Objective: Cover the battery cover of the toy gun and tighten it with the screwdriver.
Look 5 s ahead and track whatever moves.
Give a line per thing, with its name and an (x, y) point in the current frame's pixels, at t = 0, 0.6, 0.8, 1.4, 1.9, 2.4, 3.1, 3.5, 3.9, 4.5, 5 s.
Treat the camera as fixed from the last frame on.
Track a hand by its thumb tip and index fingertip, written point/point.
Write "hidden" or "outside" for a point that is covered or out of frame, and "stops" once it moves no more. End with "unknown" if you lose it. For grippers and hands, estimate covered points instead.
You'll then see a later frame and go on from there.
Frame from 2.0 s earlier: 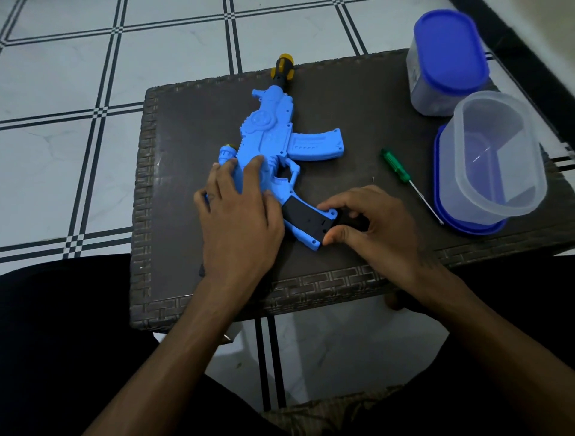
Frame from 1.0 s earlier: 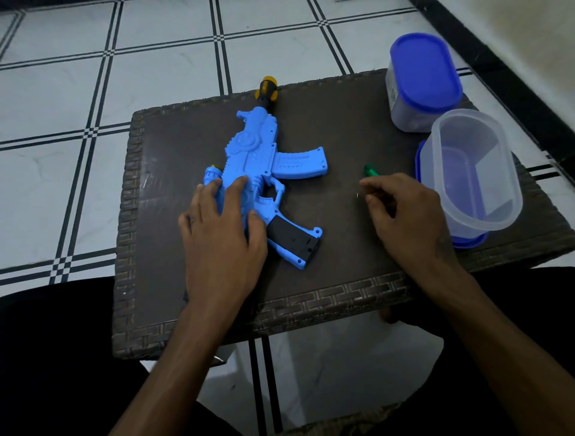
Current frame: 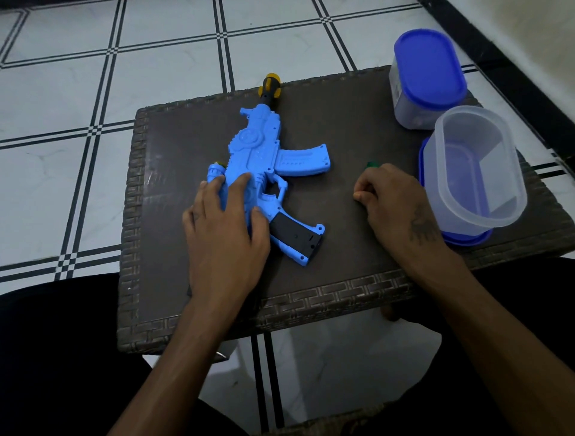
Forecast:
green-handled screwdriver: (373, 165) (373, 165) (373, 165) (373, 165) (373, 165) (373, 165) (364, 180) (336, 201) (339, 196) (352, 210) (347, 211)
left hand: (252, 211)/(243, 179) (254, 210)/(243, 178) (253, 210)/(243, 179) (253, 210)/(243, 179) (253, 210)/(243, 180) (254, 211)/(243, 179) (262, 210)/(246, 180) (290, 229)/(243, 174) (327, 273)/(244, 185) (317, 256)/(245, 192) (316, 252)/(248, 196)
right hand: (356, 190)/(358, 186) (360, 207)/(349, 206) (337, 213)/(334, 216) (313, 236)/(310, 239) (314, 240)/(313, 244) (318, 239)/(315, 240) (349, 206)/(343, 176) (345, 211)/(325, 181) (335, 204)/(326, 179) (358, 197)/(367, 163) (349, 201)/(355, 165)

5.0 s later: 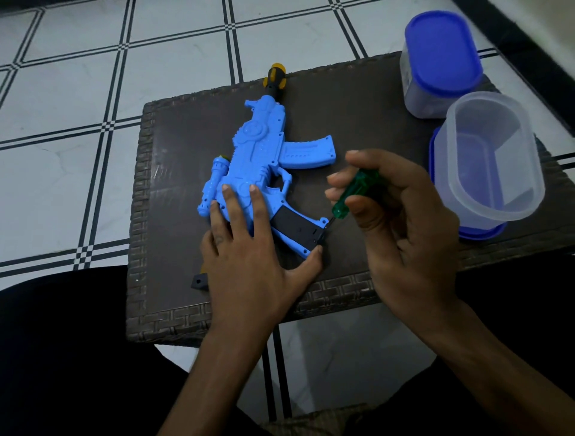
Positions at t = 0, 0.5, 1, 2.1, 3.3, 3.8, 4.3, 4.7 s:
green-handled screwdriver: (346, 203) (341, 204) (329, 199) (332, 199) (340, 197) (339, 202) (339, 198) (343, 198)
right hand: (349, 193)/(355, 156) (345, 194)/(349, 153) (320, 202)/(311, 172) (328, 199)/(313, 174) (321, 198)/(314, 162) (318, 202)/(313, 154) (324, 195)/(315, 152) (322, 197)/(311, 158)

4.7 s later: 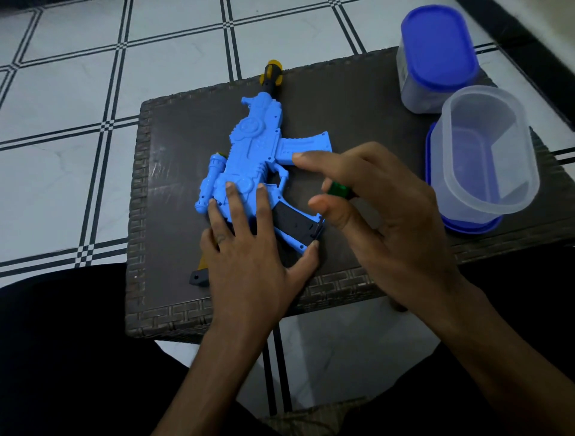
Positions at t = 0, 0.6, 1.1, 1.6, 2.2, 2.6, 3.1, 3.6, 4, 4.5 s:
green-handled screwdriver: (337, 191) (332, 199) (331, 201) (326, 203) (322, 203) (336, 193) (331, 203) (324, 201) (326, 193) (326, 192)
right hand: (317, 191)/(305, 153) (343, 178)/(321, 146) (348, 182)/(328, 154) (338, 186)/(321, 154) (341, 196)/(310, 162) (317, 196)/(325, 169) (344, 188)/(335, 159) (331, 190)/(319, 161) (318, 193)/(310, 167) (318, 193)/(315, 166)

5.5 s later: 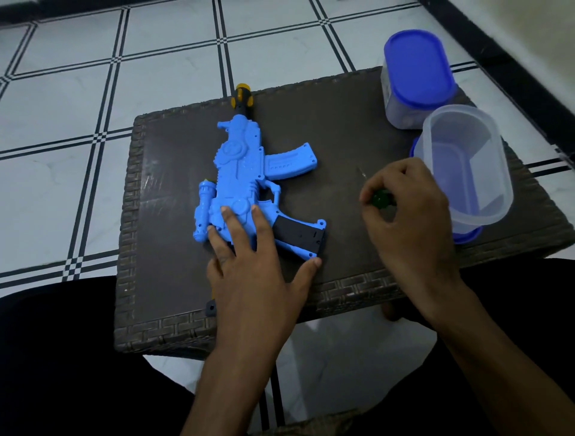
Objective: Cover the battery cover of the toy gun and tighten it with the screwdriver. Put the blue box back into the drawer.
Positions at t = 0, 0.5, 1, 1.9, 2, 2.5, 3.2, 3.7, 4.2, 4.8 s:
blue toy gun: (239, 182) (247, 182) (229, 192) (232, 200) stops
green-handled screwdriver: (379, 196) (355, 202) (365, 195) (387, 215) stops
clear oval plastic container: (464, 169) (464, 169) (464, 169) (470, 173) (458, 174) (401, 160) (460, 192) (438, 200) (424, 191) (428, 188)
blue oval lid: (447, 191) (447, 191) (447, 191) (447, 191) (447, 191) (443, 192) (495, 143) (460, 168) (450, 171) (448, 174)
left hand: (317, 252)/(254, 201) (306, 243)/(289, 205) (307, 231)/(278, 205) (442, 161)/(412, 183) (425, 159)/(404, 179) (361, 149)/(355, 167) (451, 188)/(426, 201) (408, 130)/(414, 160) (410, 137)/(412, 139) (412, 136)/(412, 141)
right hand: (363, 204)/(364, 195) (357, 214)/(349, 201) (360, 212)/(357, 192) (505, 169)/(503, 165) (489, 170)/(490, 176) (425, 200)/(477, 170) (472, 168)/(498, 154) (422, 190)/(460, 137) (415, 206)/(442, 147) (414, 202)/(439, 154)

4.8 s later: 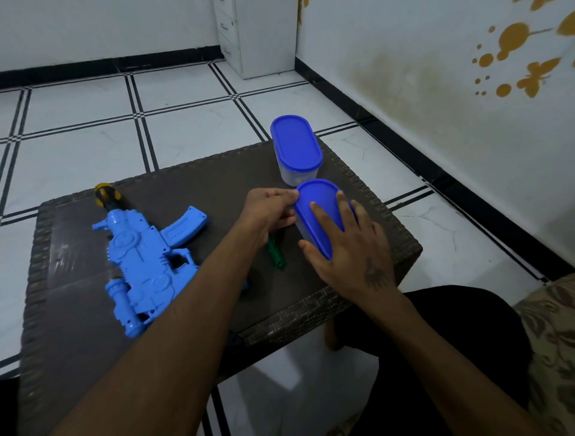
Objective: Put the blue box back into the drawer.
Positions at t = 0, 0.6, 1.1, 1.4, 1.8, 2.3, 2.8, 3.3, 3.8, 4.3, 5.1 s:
green-handled screwdriver: (273, 249) (270, 243) (264, 227) (252, 199) (228, 223) (172, 216) (145, 131) outside hidden hidden hidden
clear oval plastic container: (316, 230) (324, 247) (324, 247) (331, 251) (327, 259) (254, 216) (204, 145) (22, 88) hidden hidden hidden
blue oval lid: (327, 218) (330, 226) (330, 226) (337, 228) (328, 237) (261, 205) (207, 143) (17, 78) hidden hidden hidden
oval plastic box with blue lid: (296, 149) (296, 149) (296, 149) (296, 149) (296, 149) (296, 149) (300, 153) (253, 147) outside hidden outside
left hand: (298, 193)/(300, 196) (287, 243)/(264, 223) (274, 231)/(262, 229) (250, 209)/(264, 210) (240, 239)/(252, 231) (245, 191)/(219, 211) (195, 136)/(172, 149) outside unknown
right hand: (305, 244)/(317, 205) (308, 193)/(317, 176) (307, 193)/(318, 172) (325, 208)/(343, 198) (327, 223)/(356, 235) (268, 193)/(280, 184) (274, 133)/(311, 146) (221, 109)/(268, 113) unknown

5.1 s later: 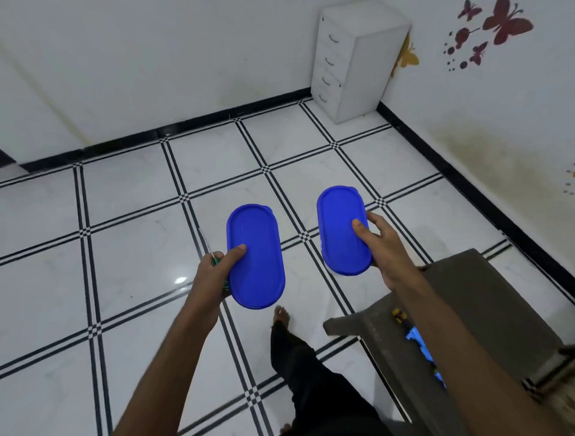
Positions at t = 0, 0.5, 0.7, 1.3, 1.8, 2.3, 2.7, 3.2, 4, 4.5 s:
green-handled screwdriver: (215, 259) (190, 91) (201, 55) outside outside outside (290, 1) outside (299, 1) (313, 36)
clear oval plastic container: (255, 258) (222, 99) (226, 63) outside outside (287, 15) (296, 15) (293, 12) (306, 11) (317, 46)
blue oval lid: (255, 256) (222, 100) (227, 65) outside outside (288, 14) (297, 14) (294, 12) (306, 12) (317, 46)
oval plastic box with blue lid: (344, 231) (295, 92) (287, 64) (301, 17) (309, 25) (316, 46) (317, 52) (293, 50) (321, 33) (327, 55)
white cabinet drawer with metal handle: (335, 40) (335, 40) (335, 40) (335, 40) (335, 40) (335, 40) (333, 41) (321, 43) (321, 33) (321, 33)
left hand: (248, 245)/(236, 258) (215, 83)/(206, 101) (218, 47)/(212, 66) outside outside (288, 3)/(282, 7) (297, 5)/(291, 7) (293, 3)/(288, 3) (306, 5)/(301, 5) (318, 38)/(314, 40)
right hand: (354, 219)/(357, 212) (299, 70)/(304, 76) (290, 44)/(293, 50) outside/(309, 5) (311, 9)/(319, 17) (316, 34)/(331, 38) (317, 40)/(328, 44) (295, 39)/(304, 47) (323, 22)/(327, 28) (329, 48)/(334, 51)

